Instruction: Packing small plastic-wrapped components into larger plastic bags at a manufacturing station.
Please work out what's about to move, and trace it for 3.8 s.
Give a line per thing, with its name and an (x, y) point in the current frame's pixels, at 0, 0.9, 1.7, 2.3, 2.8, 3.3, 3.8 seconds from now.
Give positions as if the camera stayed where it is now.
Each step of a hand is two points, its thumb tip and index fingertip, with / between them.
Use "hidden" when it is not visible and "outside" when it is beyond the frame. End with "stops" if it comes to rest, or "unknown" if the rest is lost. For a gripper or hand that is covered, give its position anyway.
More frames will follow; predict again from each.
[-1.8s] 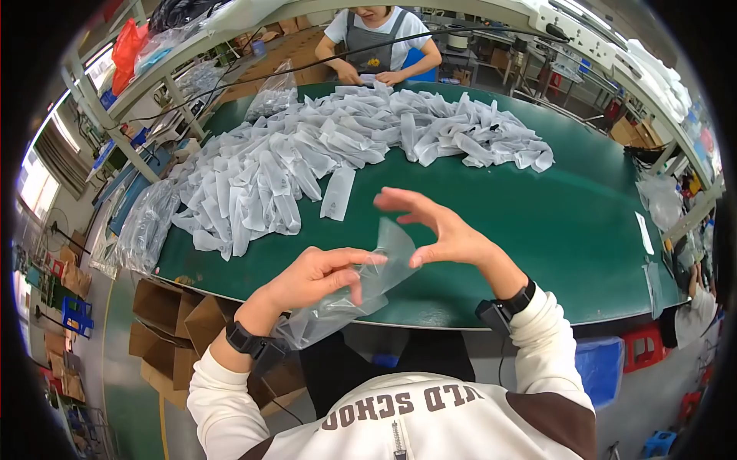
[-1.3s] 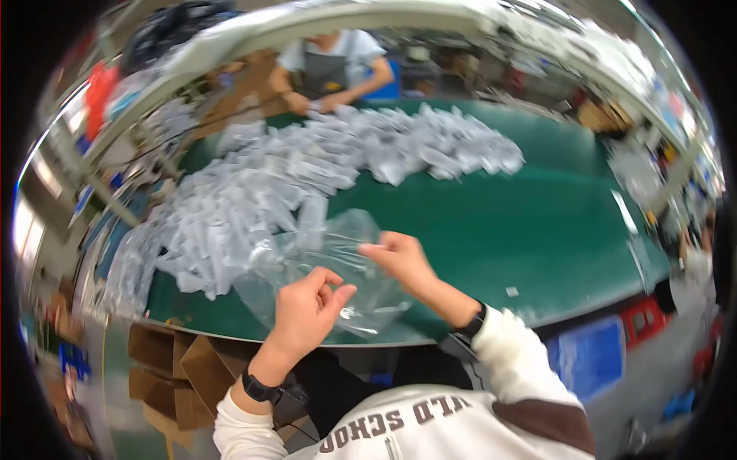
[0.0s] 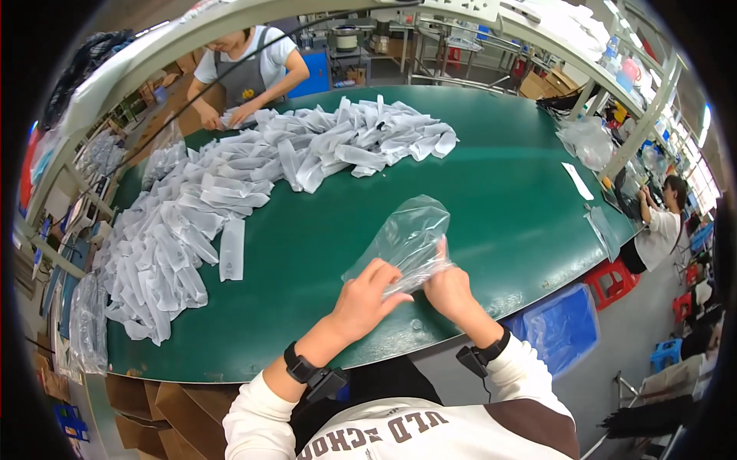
large clear plastic bag: (405, 244) (428, 166) (428, 166) (428, 166) (428, 166) (428, 166) (439, 320)
bundle of white wrapped components: hidden hidden hidden hidden hidden (387, 204) (358, 160)
left hand: (401, 286)/(395, 280) (386, 281)/(393, 240) unknown
right hand: (423, 279)/(430, 244) (467, 287)/(449, 267) (408, 124)/(422, 117) (365, 146)/(374, 142) (305, 187)/(325, 175) (383, 199)/(392, 191) (378, 156)/(383, 153)

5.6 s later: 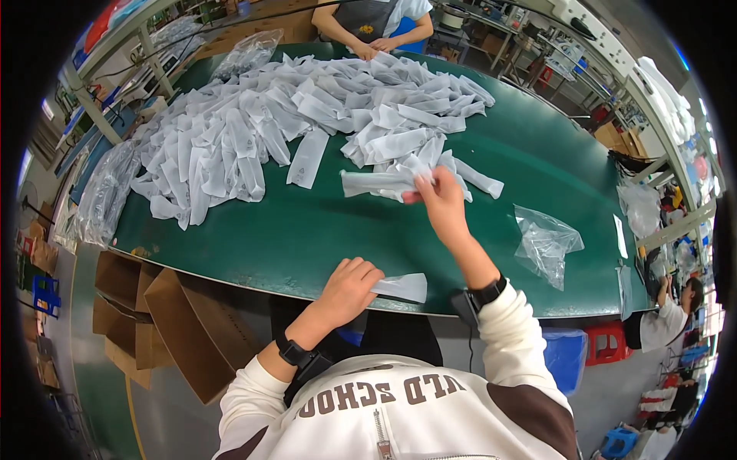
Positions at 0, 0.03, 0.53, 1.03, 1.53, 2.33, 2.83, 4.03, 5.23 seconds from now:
bundle of white wrapped components: (394, 287) (396, 288) (395, 267) (402, 277) (408, 276) (409, 275) (406, 279) (415, 273) (429, 269)
left hand: (371, 293)/(379, 281) (373, 293)/(381, 281) (377, 278)/(381, 262) (381, 293)/(390, 269) (389, 293)/(397, 274) (387, 293)/(394, 275) (388, 295)/(396, 274) (391, 292)/(403, 256) (386, 281)/(413, 250)
right hand: (414, 179)/(417, 181) (415, 190)/(417, 192) (418, 255)/(424, 251) (443, 232)/(443, 224) (445, 252)/(437, 245) (440, 255)/(446, 245) (422, 270)/(426, 257) (455, 226)/(463, 213) (413, 292)/(415, 247)

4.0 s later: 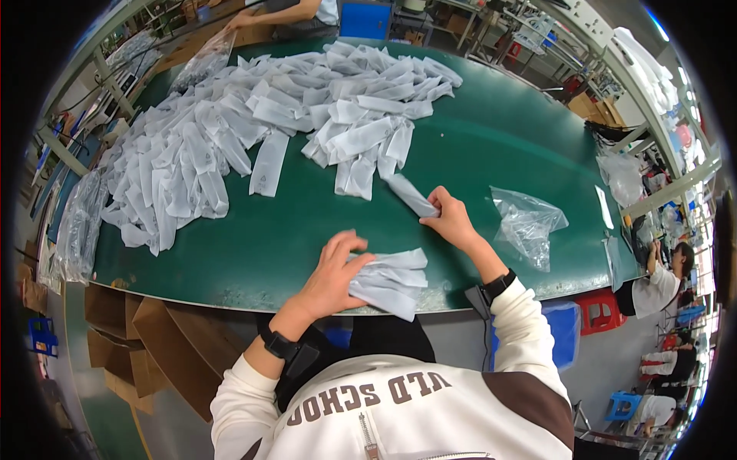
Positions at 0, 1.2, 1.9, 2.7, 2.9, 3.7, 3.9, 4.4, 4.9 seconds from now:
large clear plastic bag: (527, 225) (527, 225) (525, 224) (478, 218) (461, 222) (492, 242) (496, 235) (509, 247) (518, 244)
bundle of white wrapped components: (386, 279) (396, 270) (523, 285) (508, 256) (482, 247) (514, 224) (516, 213) (530, 226) (530, 226)
left hand: (368, 295)/(375, 258) (361, 284)/(385, 249) (493, 239)/(488, 231) (443, 226)/(448, 226) (442, 228)/(448, 231) (468, 313)/(465, 315) (482, 301)/(481, 303) (401, 181)/(406, 159) (385, 228)/(387, 196)
right hand: (428, 216)/(435, 202) (391, 291)/(386, 246) (495, 304)/(522, 276) (507, 259)/(484, 240) (460, 255)/(471, 245) (500, 222)/(530, 218) (505, 217)/(532, 209) (513, 286)/(524, 274) (440, 240)/(441, 220)

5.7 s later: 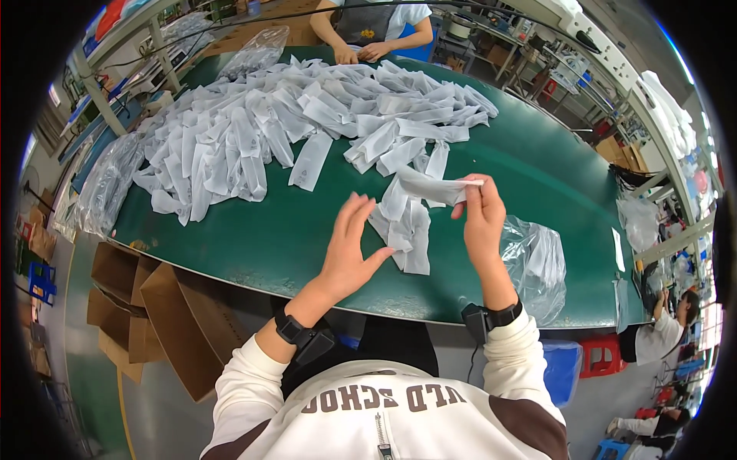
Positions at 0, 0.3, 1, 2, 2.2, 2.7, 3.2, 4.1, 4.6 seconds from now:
bundle of white wrapped components: (438, 187) (399, 243) (381, 289) (380, 280) (376, 278) (377, 281) (379, 284) (376, 278) (389, 283)
left hand: (381, 242)/(375, 207) (376, 270)/(376, 249) (360, 292)/(367, 279) (363, 297)/(360, 285) (363, 295)/(359, 283) (358, 295)/(360, 282) (365, 285)/(371, 262) (358, 296)/(376, 264) (371, 290)/(394, 254)
right hand: (455, 192)/(449, 191) (417, 206)/(412, 205) (398, 201)/(388, 196) (399, 265)/(399, 258) (395, 269)/(396, 258) (393, 266)/(395, 261) (406, 267)/(407, 259) (399, 265)/(400, 249) (416, 254)/(425, 241)

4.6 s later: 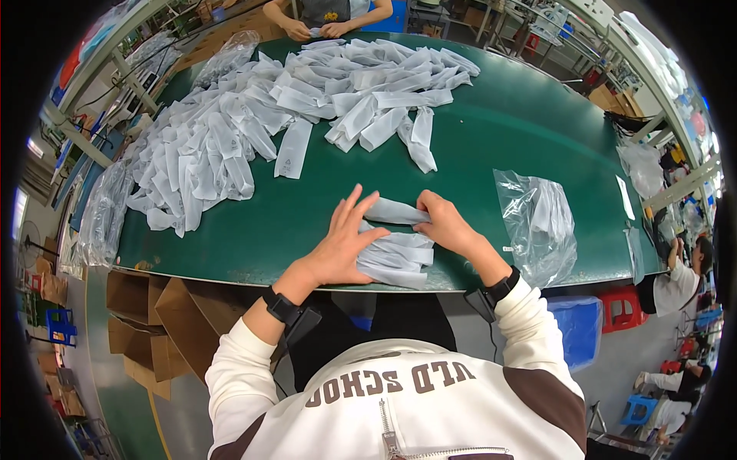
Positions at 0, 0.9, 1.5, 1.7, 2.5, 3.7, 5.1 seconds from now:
large clear plastic bag: (538, 225) (538, 225) (538, 225) (541, 225) (521, 224) (526, 206) (526, 206)
bundle of white wrapped components: (391, 258) (424, 252) (565, 320) (551, 280) (506, 206) (507, 185) (507, 185)
bundle of white wrapped components: hidden hidden hidden hidden hidden (413, 185) (372, 250)
left hand: (373, 267)/(390, 227) (407, 265)/(418, 222) (532, 279)/(534, 272) (536, 268)/(535, 263) (522, 288)/(522, 282) (411, 191)/(411, 189) (356, 266)/(353, 251)
right hand: (415, 224)/(422, 210) (412, 274)/(418, 230) (546, 340)/(562, 314) (534, 298)/(547, 274) (483, 233)/(509, 206) (401, 167)/(412, 148) (392, 198)/(384, 194)

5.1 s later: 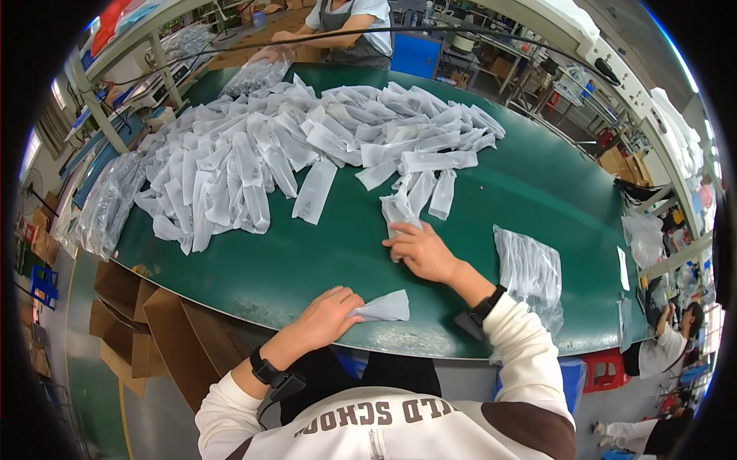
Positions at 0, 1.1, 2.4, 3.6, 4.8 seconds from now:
left hand: (361, 321)/(360, 306) (365, 322)/(370, 311) (356, 311)/(361, 302) (362, 321)/(372, 303) (362, 327)/(376, 296)
right hand: (405, 258)/(398, 253) (470, 225)/(464, 217) (397, 303)/(395, 286) (404, 298)/(403, 289) (414, 204)/(425, 214)

